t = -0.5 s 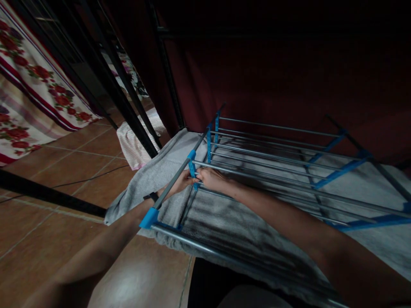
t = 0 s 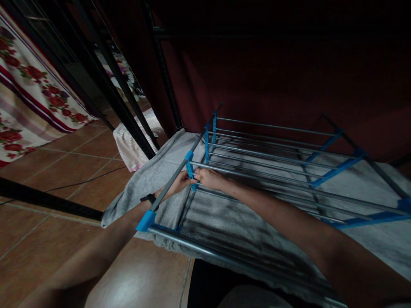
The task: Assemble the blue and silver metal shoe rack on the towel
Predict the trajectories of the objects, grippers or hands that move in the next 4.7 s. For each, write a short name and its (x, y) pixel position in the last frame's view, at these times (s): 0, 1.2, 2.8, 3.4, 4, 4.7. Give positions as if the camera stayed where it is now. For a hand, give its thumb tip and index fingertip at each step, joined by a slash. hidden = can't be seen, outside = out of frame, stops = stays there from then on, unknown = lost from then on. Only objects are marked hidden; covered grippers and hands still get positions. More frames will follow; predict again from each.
blue and silver metal shoe rack: (263, 185) (264, 185) (318, 205) (302, 199) (304, 200) (294, 198)
left hand: (200, 182)/(196, 180) (201, 179)/(202, 177) outside outside outside outside
right hand: (195, 177)/(195, 180) (197, 179)/(198, 178) outside outside outside outside

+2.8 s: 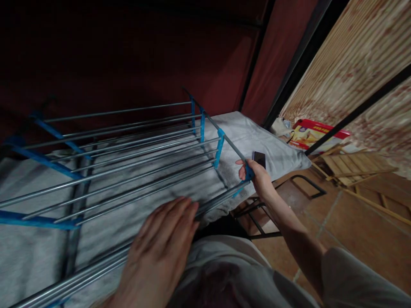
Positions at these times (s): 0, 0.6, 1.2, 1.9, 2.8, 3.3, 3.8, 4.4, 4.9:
left hand: (186, 235)/(198, 210) (237, 188)/(242, 178) (237, 187)/(241, 178) (234, 188)/(239, 177) (234, 177)/(238, 170) (234, 183)/(239, 174) (236, 185)/(239, 176) (234, 181)/(239, 168) (237, 181)/(240, 171)

